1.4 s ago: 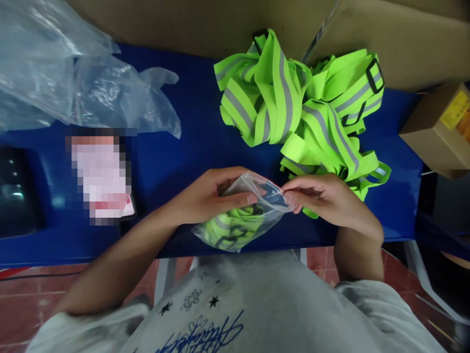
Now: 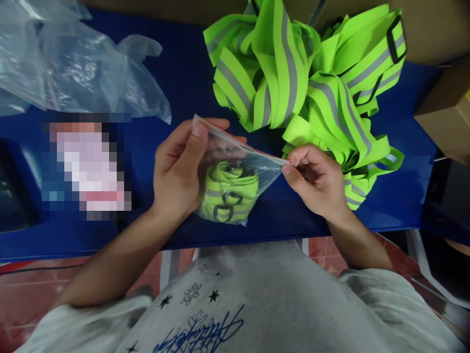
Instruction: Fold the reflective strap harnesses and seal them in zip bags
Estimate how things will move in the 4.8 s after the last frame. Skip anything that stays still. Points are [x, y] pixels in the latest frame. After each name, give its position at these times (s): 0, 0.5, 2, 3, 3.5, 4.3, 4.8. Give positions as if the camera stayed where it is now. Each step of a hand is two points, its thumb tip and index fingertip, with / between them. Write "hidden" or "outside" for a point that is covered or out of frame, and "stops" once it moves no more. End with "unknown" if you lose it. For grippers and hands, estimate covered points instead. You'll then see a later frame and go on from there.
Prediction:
zip bag with rolled neon harness: [232, 178] [240, 187] [243, 210] [251, 217] [267, 189] [419, 95] [419, 95]
neon reflective harness with black buckle: [364, 175] [364, 175] [364, 175] [364, 175] [364, 175] [364, 175] [319, 210]
left hand: [200, 117]/[227, 126] [228, 138]/[241, 140] [257, 174]/[251, 174] [258, 180]/[268, 185] [160, 150]/[248, 122] [244, 159]/[253, 152] [288, 237]/[307, 208]
right hand: [283, 166]/[289, 171] [285, 165]/[293, 172] [266, 181]/[269, 179] [273, 185]/[273, 188] [284, 204]/[282, 172] [437, 139]/[457, 116] [318, 203]/[344, 177]

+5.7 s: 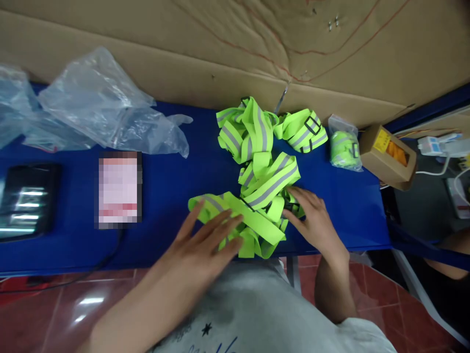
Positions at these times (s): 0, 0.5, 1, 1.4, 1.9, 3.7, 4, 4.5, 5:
neon reflective harness with black buckle: [250, 224] [248, 232] [305, 205] [303, 200] [297, 201] [278, 200] [284, 198] [274, 206] [277, 210]
neon reflective strap harness: [269, 179] [269, 179] [208, 161] [189, 169] stops
left hand: [213, 253]/[241, 246] [253, 194]/[263, 177] [194, 158]/[191, 129] [276, 205]/[293, 194] [260, 238]/[273, 229] [211, 249]/[217, 241] [236, 257]/[235, 227] [203, 184]/[205, 177] [212, 223]/[211, 198]
right hand: [284, 211]/[286, 189] [285, 230]/[283, 221] [339, 209]/[343, 204] [332, 203]/[330, 202] [332, 196]/[342, 181] [357, 187]/[352, 182] [370, 198]/[370, 185] [268, 222]/[264, 194] [282, 223]/[278, 197]

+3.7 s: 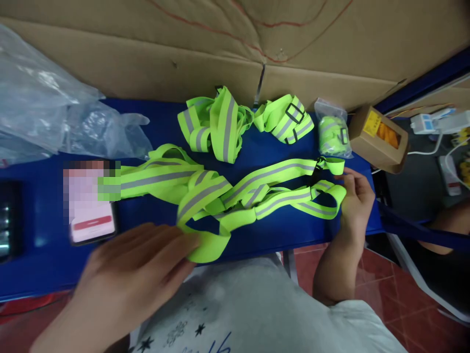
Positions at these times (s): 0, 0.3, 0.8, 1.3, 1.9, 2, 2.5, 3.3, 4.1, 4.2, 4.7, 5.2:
neon reflective harness with black buckle: [261, 199] [262, 199] [254, 206] [260, 209] [280, 203] [280, 203] [249, 211] [248, 211] [258, 199] [258, 198] [266, 196] [267, 197]
left hand: [187, 260]/[195, 251] [218, 264]/[216, 232] [170, 192]/[173, 183] [194, 229]/[188, 204] [209, 200]/[225, 183] [199, 204]/[214, 191] [176, 215]/[170, 197] [154, 215]/[154, 198] [198, 225]/[187, 204] [195, 225]/[189, 213] [220, 216]/[217, 195] [262, 230]/[280, 225]
right hand: [346, 175]/[342, 170] [358, 189]/[359, 174] [257, 220]/[250, 192] [272, 219]/[264, 194] [246, 226]/[226, 216] [246, 226]/[229, 214] [254, 221]/[236, 207] [249, 212]/[250, 208] [257, 228]/[255, 211] [263, 225]/[258, 211] [308, 202]/[301, 191] [322, 192]/[324, 177]

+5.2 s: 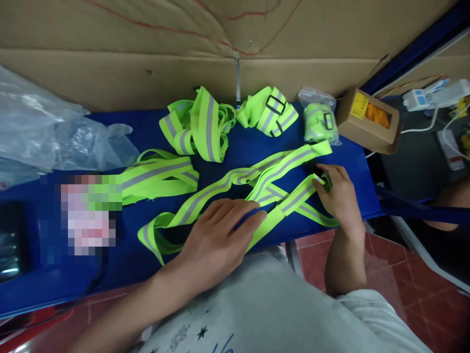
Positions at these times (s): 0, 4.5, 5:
neon reflective harness with black buckle: [257, 191] [241, 212] [243, 213]
right hand: [314, 181]/[314, 165] [353, 177]/[353, 188] unknown

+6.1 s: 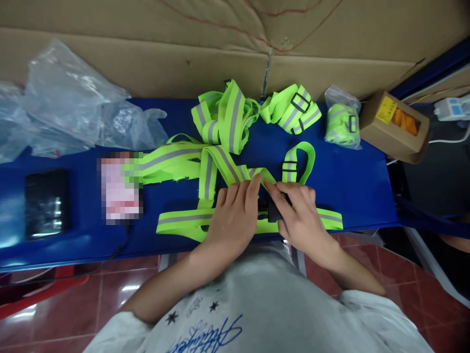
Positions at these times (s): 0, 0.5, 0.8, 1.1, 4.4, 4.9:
neon reflective harness with black buckle: [257, 201] [260, 201] [259, 200] [257, 200] [256, 152] [256, 127]
left hand: [245, 203]/[259, 176] [251, 198]/[263, 166] [249, 198]/[261, 166] [247, 199]/[260, 162] [278, 135]/[267, 117] [304, 150]/[301, 142]
right hand: [285, 207]/[265, 184] [289, 204]/[268, 182] [288, 202]/[268, 181] [286, 204]/[262, 185] [283, 118]/[280, 73] [312, 126]/[289, 76]

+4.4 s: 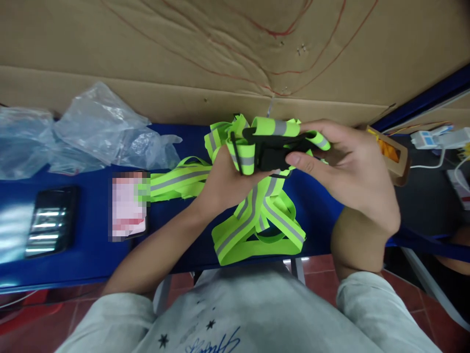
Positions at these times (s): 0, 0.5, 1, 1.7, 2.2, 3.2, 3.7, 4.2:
neon reflective harness with black buckle: [266, 181] [269, 166] [263, 165] [274, 150] [273, 152] [277, 151] [274, 164] [279, 161]
left hand: [283, 167]/[273, 151] [306, 185]/[302, 174] [279, 148]/[277, 138] [274, 148]/[310, 165] [280, 154]/[288, 165] [289, 165]/[291, 154] [280, 173]/[286, 159] [284, 196]/[279, 168]
right hand: [290, 161]/[286, 130] [312, 173]/[296, 145] [294, 170]/[299, 92] [315, 143]/[297, 120] [313, 149]/[298, 101] [285, 167]/[288, 120] [302, 164]/[274, 140] [304, 164]/[304, 115]

